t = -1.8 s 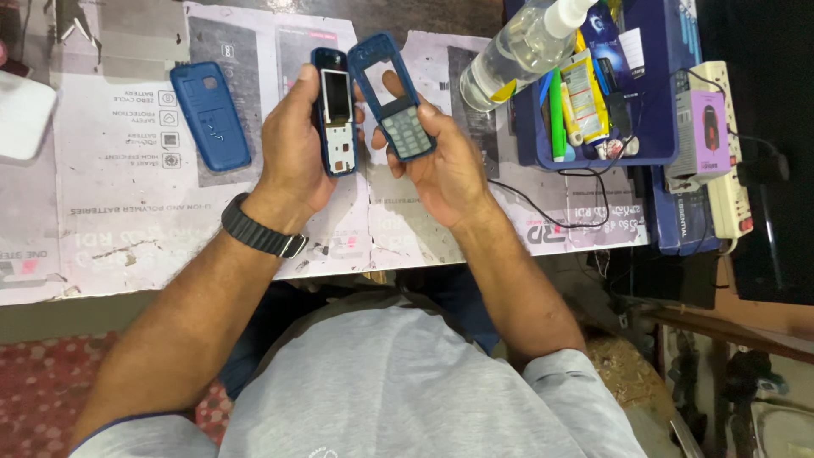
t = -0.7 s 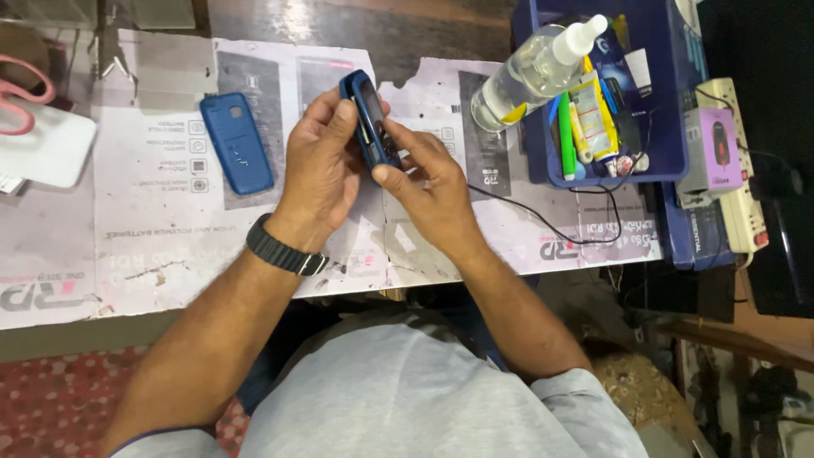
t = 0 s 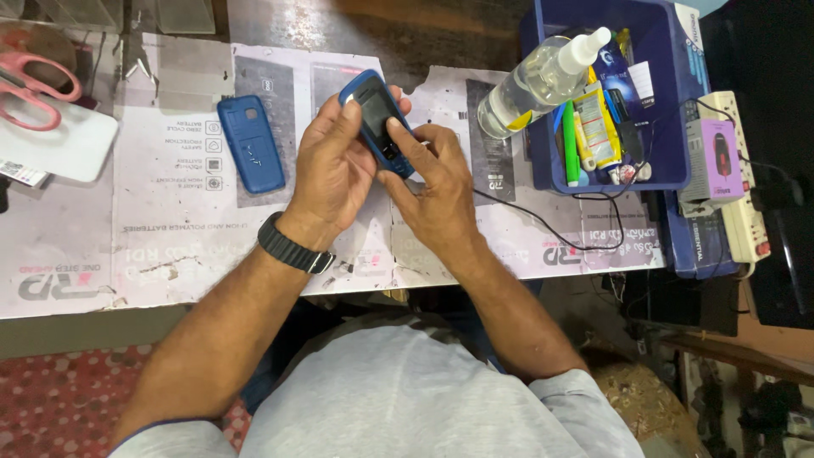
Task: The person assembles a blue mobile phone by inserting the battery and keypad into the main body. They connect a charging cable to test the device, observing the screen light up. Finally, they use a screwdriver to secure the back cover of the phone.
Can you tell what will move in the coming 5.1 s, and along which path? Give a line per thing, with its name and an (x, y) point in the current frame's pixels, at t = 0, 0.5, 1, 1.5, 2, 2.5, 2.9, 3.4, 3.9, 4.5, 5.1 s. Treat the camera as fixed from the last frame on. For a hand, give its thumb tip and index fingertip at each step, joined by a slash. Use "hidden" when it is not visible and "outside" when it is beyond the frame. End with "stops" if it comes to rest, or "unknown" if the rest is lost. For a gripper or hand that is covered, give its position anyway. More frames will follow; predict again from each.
blue mobile phone body: (379, 123) (398, 144) (406, 150) (396, 157) (409, 141) (405, 148) (409, 141) (403, 148) (392, 142) (391, 136) (384, 129)
blue phone front cover with keypad: (380, 123) (398, 146) (406, 152) (396, 158) (409, 144) (405, 151) (409, 138) hidden hidden (391, 138) (384, 129)
black phone battery: hidden hidden hidden hidden hidden hidden hidden (413, 155) (398, 134) hidden hidden
left hand: (355, 108)/(373, 91) (386, 142)/(383, 110) (395, 159)/(392, 131) (381, 133)/(373, 118) (391, 160)/(387, 118) (398, 162)/(395, 135) (390, 155)/(385, 119) (373, 137)/(376, 126) (347, 120)/(366, 123) (372, 138)/(376, 117) (344, 111)/(356, 102)
right hand: (380, 180)/(395, 121) (409, 155)/(418, 131) (414, 156)/(416, 133) (410, 160)/(411, 130) (426, 156)/(426, 127) (418, 162)/(416, 134) (438, 148)/(434, 123) (432, 146)/(423, 118) (407, 165)/(419, 129) (439, 137)/(425, 121) (411, 149)/(403, 124)

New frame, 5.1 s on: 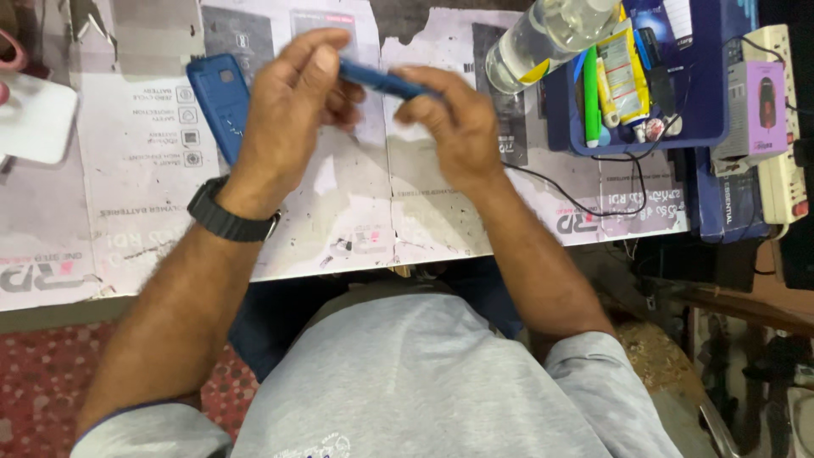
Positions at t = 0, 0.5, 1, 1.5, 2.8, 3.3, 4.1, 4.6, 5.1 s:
blue mobile phone body: (379, 80) (373, 89) (365, 80) (356, 74) (413, 119) (388, 97) (392, 105) stops
black phone battery: hidden (393, 106) (383, 92) (379, 91) (399, 144) (379, 126) stops
left hand: (333, 59)/(347, 47) (342, 66)/(345, 84) (331, 48)/(335, 59) (359, 76)/(342, 42) (399, 83)/(424, 109) (368, 68)/(401, 90) (379, 74)/(395, 107) (350, 52)/(413, 85) (332, 45)/(415, 94)
right hand: (411, 104)/(401, 74) (419, 93)/(389, 100) (404, 109)/(401, 76) (404, 94)/(385, 99) (438, 166)/(441, 131) (395, 153)/(402, 106) (390, 158)/(396, 118) (422, 122)/(425, 109) (451, 124)/(458, 118)

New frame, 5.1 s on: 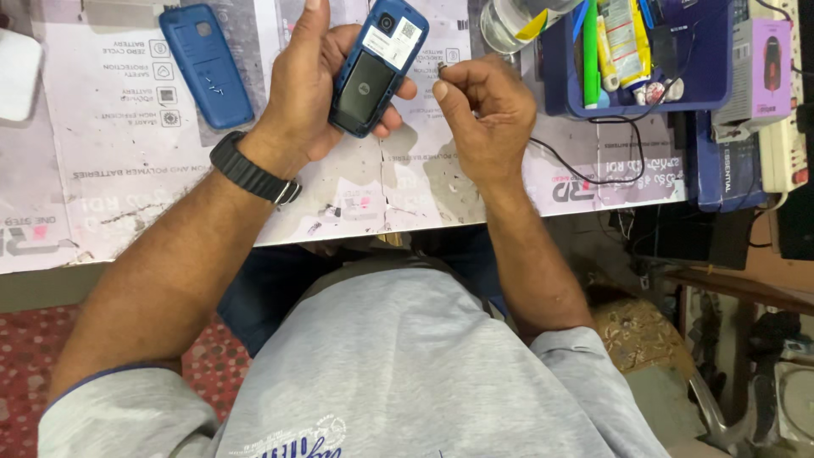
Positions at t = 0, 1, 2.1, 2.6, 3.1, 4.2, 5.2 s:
blue mobile phone body: (378, 66) (370, 85) (357, 49) (344, 52) (346, 52) (356, 47) (341, 52)
black phone battery: (365, 89) (368, 110) (352, 80) (342, 84) (336, 77) (349, 74) (338, 78)
green pen-shaped tool: (590, 53) (590, 53) (590, 53) (580, 59) (691, 42) (578, 93) (581, 42)
left hand: outside/(401, 51) (366, 82)/(350, 61) (374, 63)/(382, 39) (367, 62)/(373, 43) (316, 11)/(365, 35) (338, 17)/(373, 39) (328, 23)/(362, 48)
right hand: (439, 84)/(446, 77) (477, 62)/(487, 56) (652, 41)/(671, 15) (576, 49)/(604, 21) outside (603, 139)/(613, 72) unknown

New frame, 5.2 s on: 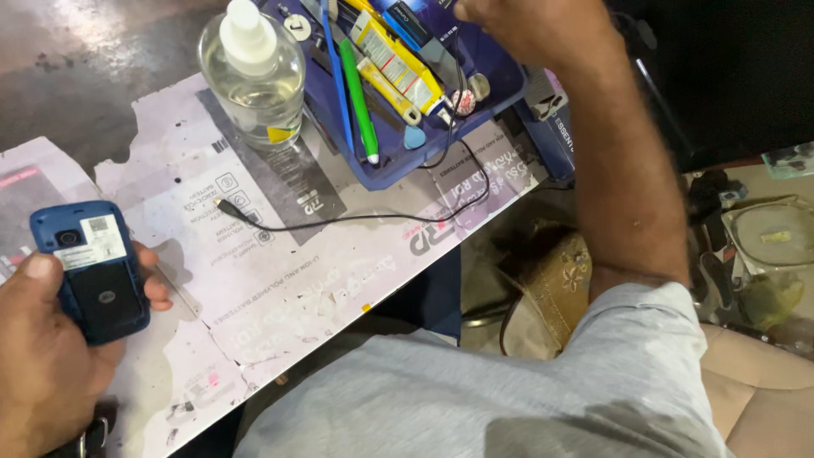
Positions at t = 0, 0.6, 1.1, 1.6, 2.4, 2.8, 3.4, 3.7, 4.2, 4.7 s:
blue mobile phone body: (92, 270) (90, 264) (88, 260) (88, 256) (83, 281) (56, 290) (68, 281) (70, 287) (71, 288) (48, 297)
black phone battery: (106, 296) (104, 291) (101, 289) (101, 284) (116, 287) (101, 290) (109, 285) (117, 297) (109, 299) (226, 267)
yellow and red screwdriver: hidden hidden hidden hidden (249, 207) (147, 223) (155, 242) (148, 202) (158, 195) (227, 217)
yellow glue tube: (399, 66) (399, 66) (393, 60) (385, 77) stops
left hand: (45, 262)/(122, 241) (42, 251)/(117, 247) (34, 248)/(116, 248) (35, 245)/(119, 235) (44, 248)/(111, 227) (17, 250)/(111, 225) (31, 243)/(114, 226) (43, 248)/(124, 234) (79, 262)/(121, 235) outside/(85, 227)

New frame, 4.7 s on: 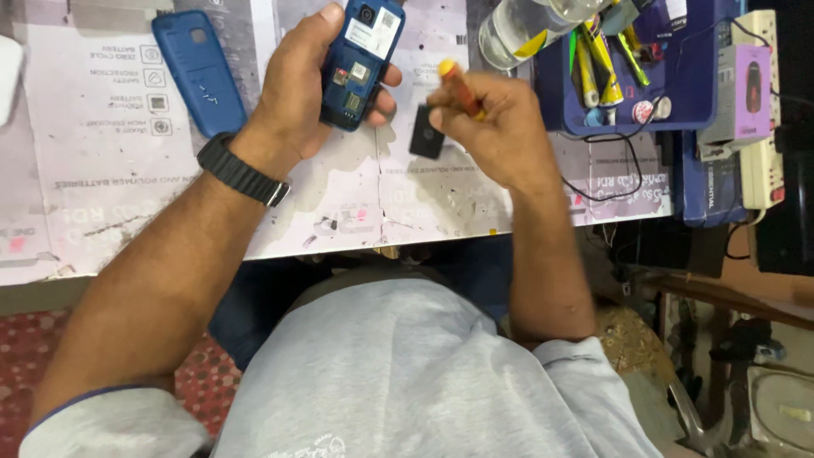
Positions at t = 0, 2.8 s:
blue mobile phone body: (361, 62) (344, 111)
black phone battery: (427, 132) (472, 178)
yellow and red screwdriver: (463, 92) (392, 75)
left hand: (327, 8)/(379, 36) (245, 83)/(210, 80)
right hand: (428, 110)/(431, 98) (395, 63)/(408, 57)

